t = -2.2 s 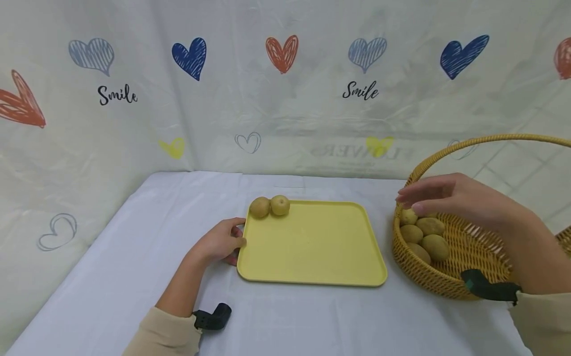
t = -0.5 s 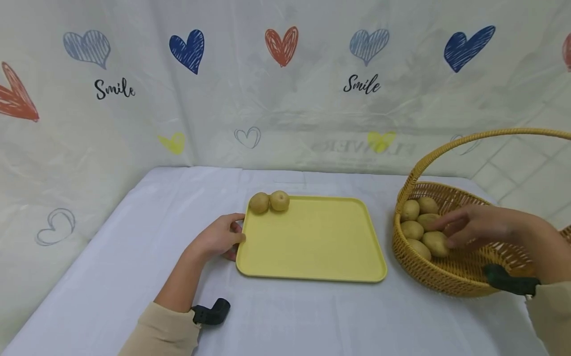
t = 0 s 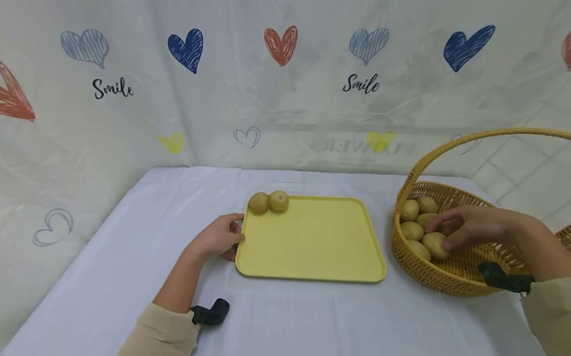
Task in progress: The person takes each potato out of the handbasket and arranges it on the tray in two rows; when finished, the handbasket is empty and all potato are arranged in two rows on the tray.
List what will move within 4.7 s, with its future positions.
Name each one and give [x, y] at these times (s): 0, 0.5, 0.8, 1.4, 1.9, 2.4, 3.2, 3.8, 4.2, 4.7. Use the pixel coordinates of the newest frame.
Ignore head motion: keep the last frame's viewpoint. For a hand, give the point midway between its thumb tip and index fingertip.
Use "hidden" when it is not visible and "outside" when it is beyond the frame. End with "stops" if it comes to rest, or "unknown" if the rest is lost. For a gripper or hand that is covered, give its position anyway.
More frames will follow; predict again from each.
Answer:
yellow-brown potato: [435, 245] [438, 249] [440, 250] [443, 250] [443, 241] [438, 231] [407, 219] [393, 225] [374, 219] [352, 214]
right hand: [444, 242] [445, 245] [447, 246] [450, 246] [451, 236] [447, 226] [418, 214] [404, 221] [384, 216] [360, 211]

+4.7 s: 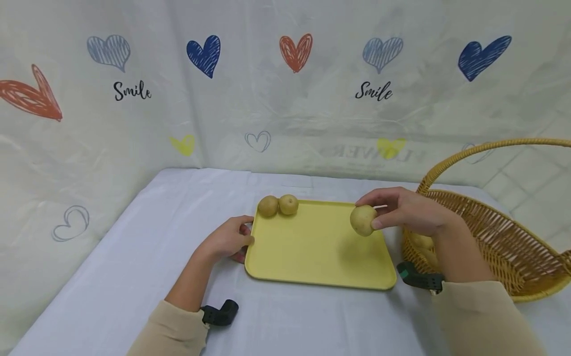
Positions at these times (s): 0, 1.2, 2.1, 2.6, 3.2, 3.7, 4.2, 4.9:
yellow-brown potato: [363, 220] [333, 212] [313, 210] [313, 208] stops
right hand: [372, 217] [340, 209] [318, 206] [319, 202] [324, 202] [332, 200] [336, 199] [356, 189]

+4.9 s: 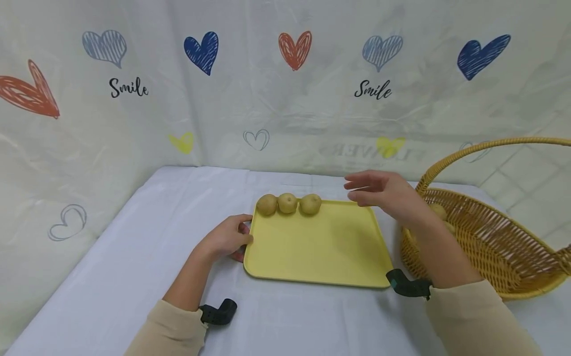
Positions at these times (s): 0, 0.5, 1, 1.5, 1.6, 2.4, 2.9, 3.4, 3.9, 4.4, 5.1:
right hand: [355, 188] [368, 194] [384, 200] [413, 207] [420, 208] [441, 232] [441, 250] [436, 254] [435, 258] [438, 261] [438, 253]

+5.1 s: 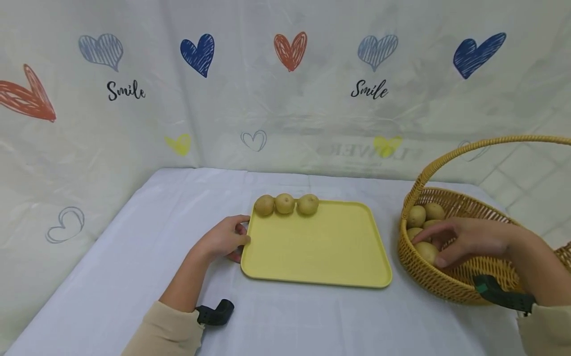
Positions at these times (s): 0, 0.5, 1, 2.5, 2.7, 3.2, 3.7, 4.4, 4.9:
yellow-brown potato: [426, 253] [428, 247] [425, 238] [403, 222] [397, 221] [384, 217] [362, 213] [342, 206] [336, 204]
right hand: [435, 253] [437, 242] [436, 235] [414, 220] [408, 219] [394, 217] [372, 213] [350, 205] [344, 202]

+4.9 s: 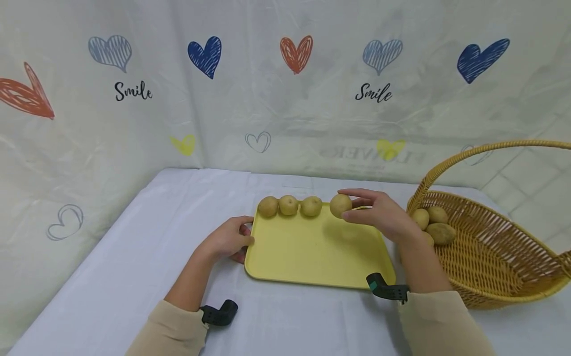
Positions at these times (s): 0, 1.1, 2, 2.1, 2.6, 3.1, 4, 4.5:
right hand: [349, 204] [346, 206] [354, 197] [353, 195] [361, 183] [373, 183] [405, 192] [427, 210]

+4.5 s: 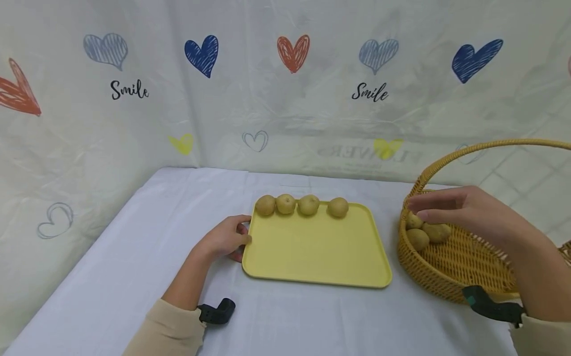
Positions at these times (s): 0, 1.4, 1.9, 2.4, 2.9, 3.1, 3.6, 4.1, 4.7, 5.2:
yellow-brown potato: [417, 239] [417, 239] [417, 241] [415, 244] [416, 245] [416, 242] [418, 236] [421, 229] [419, 222] [407, 219]
right hand: [422, 208] [428, 232] [425, 241] [423, 244] [424, 244] [424, 241] [427, 233] [431, 225] [429, 219] [417, 217]

